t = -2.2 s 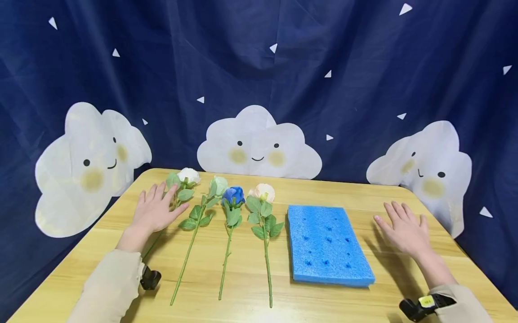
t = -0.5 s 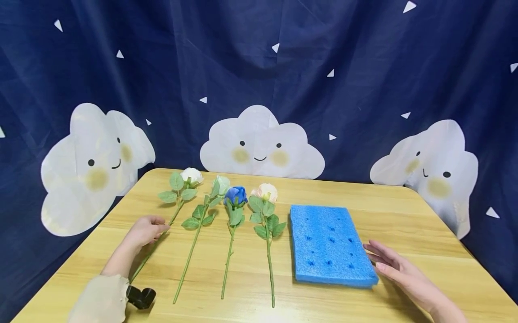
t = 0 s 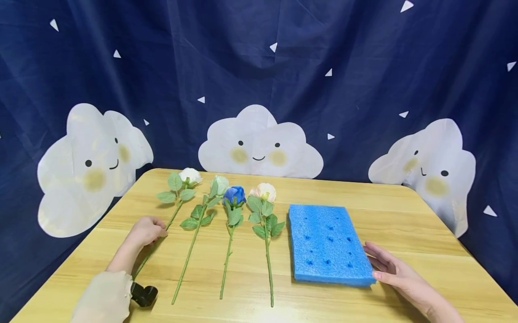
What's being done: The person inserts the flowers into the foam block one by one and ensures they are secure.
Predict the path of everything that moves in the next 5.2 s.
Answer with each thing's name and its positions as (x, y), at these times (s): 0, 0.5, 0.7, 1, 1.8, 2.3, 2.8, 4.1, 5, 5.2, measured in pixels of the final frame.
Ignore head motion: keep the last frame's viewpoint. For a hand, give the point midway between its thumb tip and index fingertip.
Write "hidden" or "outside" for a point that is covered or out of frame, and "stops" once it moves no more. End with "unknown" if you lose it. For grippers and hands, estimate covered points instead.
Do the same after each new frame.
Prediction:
white artificial rose: (172, 218) (172, 221) (173, 221) (174, 219) (191, 205) (210, 193) (235, 179) (302, 150) (347, 147) (352, 149)
left hand: (162, 233) (164, 235) (164, 233) (166, 230) (188, 213) (205, 207) (228, 199) (297, 176) (340, 179) (346, 179)

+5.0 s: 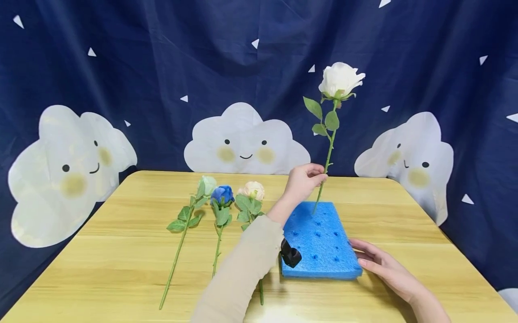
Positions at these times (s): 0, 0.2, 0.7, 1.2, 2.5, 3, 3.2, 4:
white artificial rose: (332, 144) (336, 145) (342, 148) (344, 149) (343, 151) (342, 153) (344, 155) (341, 158)
left hand: (326, 175) (331, 175) (336, 176) (338, 178) (336, 180) (335, 186) (335, 188) (334, 192)

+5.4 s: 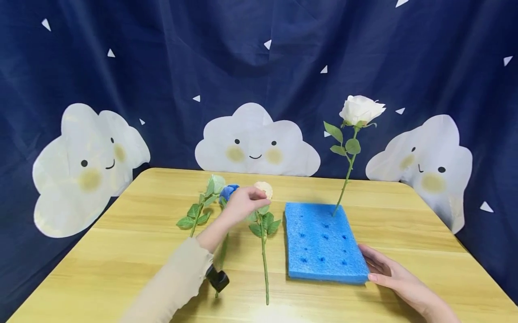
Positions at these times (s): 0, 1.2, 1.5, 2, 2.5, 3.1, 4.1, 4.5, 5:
pale green artificial rose: (194, 228) (194, 228) (194, 228) (194, 229) (194, 230) (194, 232) (211, 202) (228, 188) (255, 171)
left hand: (268, 200) (188, 230) (184, 240) (187, 247) (187, 249) (188, 250) (208, 224) (224, 216) (251, 200)

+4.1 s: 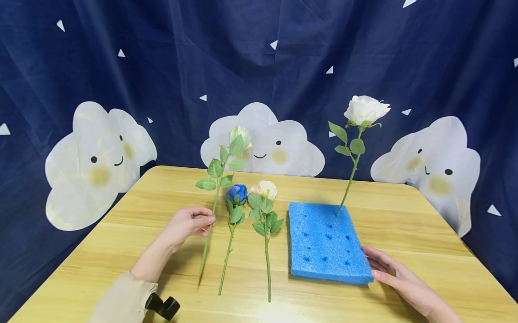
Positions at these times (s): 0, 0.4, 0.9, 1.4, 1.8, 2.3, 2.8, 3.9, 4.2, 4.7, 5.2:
pale green artificial rose: (216, 199) (232, 186) (260, 169) (280, 158) (292, 152) (304, 147) (318, 151) (317, 156) (317, 159) stops
left hand: (212, 221) (228, 214) (255, 198) (278, 184) (290, 181) (302, 178) (313, 184) (311, 191) (311, 194) stops

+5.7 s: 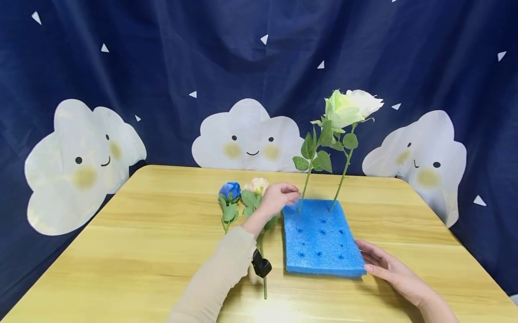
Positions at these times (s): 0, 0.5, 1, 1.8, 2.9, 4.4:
blue artificial rose: (227, 230) (227, 230) (227, 230) (227, 230) (228, 232) (223, 214)
left hand: (299, 194) (275, 189) (246, 199) (223, 236) (223, 243) (220, 227)

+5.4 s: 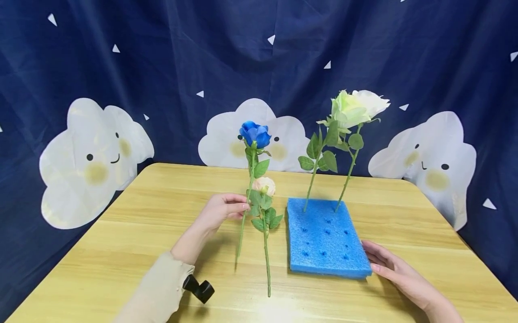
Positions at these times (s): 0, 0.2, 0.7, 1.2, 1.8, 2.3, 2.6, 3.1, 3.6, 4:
blue artificial rose: (250, 187) (261, 182) (287, 175) (322, 175) (368, 185) (377, 189) (378, 191) (374, 189) stops
left hand: (247, 205) (258, 204) (282, 200) (316, 201) (355, 212) (367, 214) stops

